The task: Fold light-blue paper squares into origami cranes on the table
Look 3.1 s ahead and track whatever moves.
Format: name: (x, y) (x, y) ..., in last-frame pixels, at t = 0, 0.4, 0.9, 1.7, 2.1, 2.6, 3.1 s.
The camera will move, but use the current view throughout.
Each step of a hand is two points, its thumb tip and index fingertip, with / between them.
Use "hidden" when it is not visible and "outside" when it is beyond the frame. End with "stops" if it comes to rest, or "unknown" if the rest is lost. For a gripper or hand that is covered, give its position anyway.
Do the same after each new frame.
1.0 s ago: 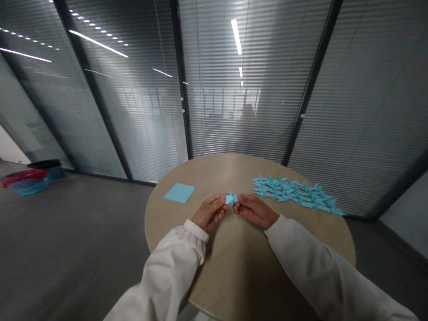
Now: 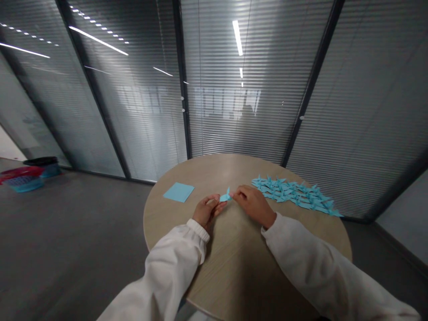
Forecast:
light-blue origami crane: (226, 197) (242, 175) (249, 178) stops
left hand: (219, 199)/(218, 197) (219, 199)/(217, 198) (219, 205)/(217, 201) (219, 206)/(217, 201) (230, 223)/(229, 208) (230, 222)/(227, 208) unknown
right hand: (233, 193)/(237, 200) (248, 176)/(248, 179) (254, 178)/(254, 178) (249, 162)/(251, 166) (239, 224)/(238, 208) (239, 224)/(237, 209) unknown

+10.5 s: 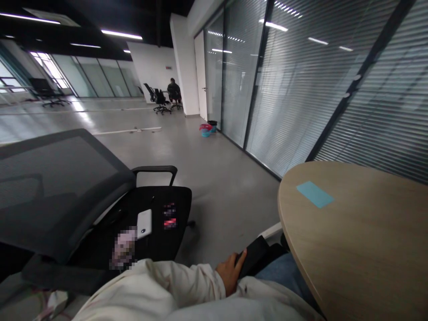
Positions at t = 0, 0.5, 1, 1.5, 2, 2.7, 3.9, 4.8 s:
left hand: (237, 278)/(245, 251) (245, 275)/(251, 247) (312, 214)/(320, 196) (369, 244)/(369, 230) unknown

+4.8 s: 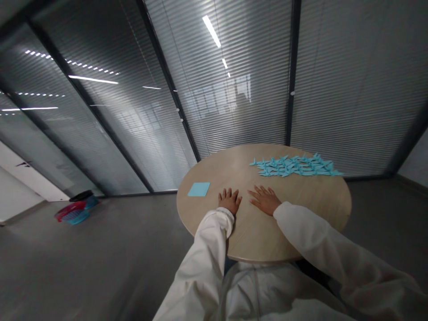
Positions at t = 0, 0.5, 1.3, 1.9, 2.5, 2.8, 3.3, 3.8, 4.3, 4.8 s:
light-blue paper sheet: (199, 189) (199, 189) (200, 188) (227, 184) (240, 191) (239, 197) (240, 194) (246, 195) (248, 194) (250, 195)
left hand: (241, 198)/(237, 191) (218, 190)/(214, 183) (205, 193)/(203, 196) (215, 183)/(218, 187) (230, 184)/(235, 186) (230, 184)/(234, 184) (239, 192)/(238, 187) (244, 191)/(245, 193) (249, 196)/(248, 194) (251, 198)/(250, 194)
right hand: (251, 201)/(249, 191) (254, 193)/(251, 183) (255, 190)/(253, 179) (251, 196)/(246, 181) (250, 197)/(244, 196) (250, 199)/(244, 199) (248, 202)/(246, 201) (251, 192)/(252, 192) (252, 191)/(253, 191) (249, 190)/(249, 189)

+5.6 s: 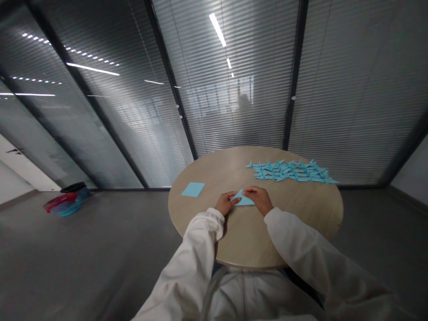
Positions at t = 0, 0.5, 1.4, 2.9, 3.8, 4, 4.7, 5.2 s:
light-blue paper sheet: (243, 199) (244, 200) (241, 195) (241, 196) (239, 193) (238, 193) (239, 189) (240, 184)
left hand: (243, 200)/(243, 197) (244, 203)/(244, 198) (232, 190)/(229, 187) (238, 192)/(239, 197) (243, 199)/(242, 202) (243, 199)/(242, 203) (246, 201)/(246, 206) (241, 195)/(241, 198)
right hand: (243, 193)/(243, 192) (242, 193)/(242, 191) (247, 188)/(247, 189) (246, 189)/(246, 190) (247, 187)/(246, 188) (247, 188)/(246, 188) (248, 185)/(248, 186) (250, 185)/(249, 185)

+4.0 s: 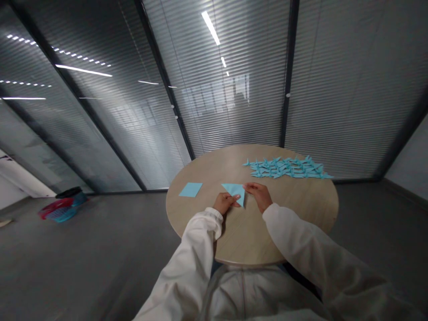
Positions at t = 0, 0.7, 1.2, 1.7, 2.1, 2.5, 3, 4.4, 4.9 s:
light-blue paper sheet: (236, 192) (237, 188) (237, 182) (237, 181) (237, 181) (235, 183) (235, 185) (233, 195) (231, 198)
left hand: (241, 197)/(240, 201) (243, 199)/(244, 204) (239, 193)/(239, 196) (235, 190)/(234, 196) (232, 190)/(230, 198) (232, 189)/(232, 197) (231, 187)/(232, 195) (232, 187)/(231, 194) (229, 186)/(233, 189)
right hand: (244, 186)/(244, 186) (246, 184)/(245, 184) (247, 183)/(246, 183) (246, 184)/(246, 185) (246, 185)/(246, 185) (244, 186)/(244, 187) (242, 188)/(243, 190) (241, 192)/(242, 195) (240, 194)/(241, 196)

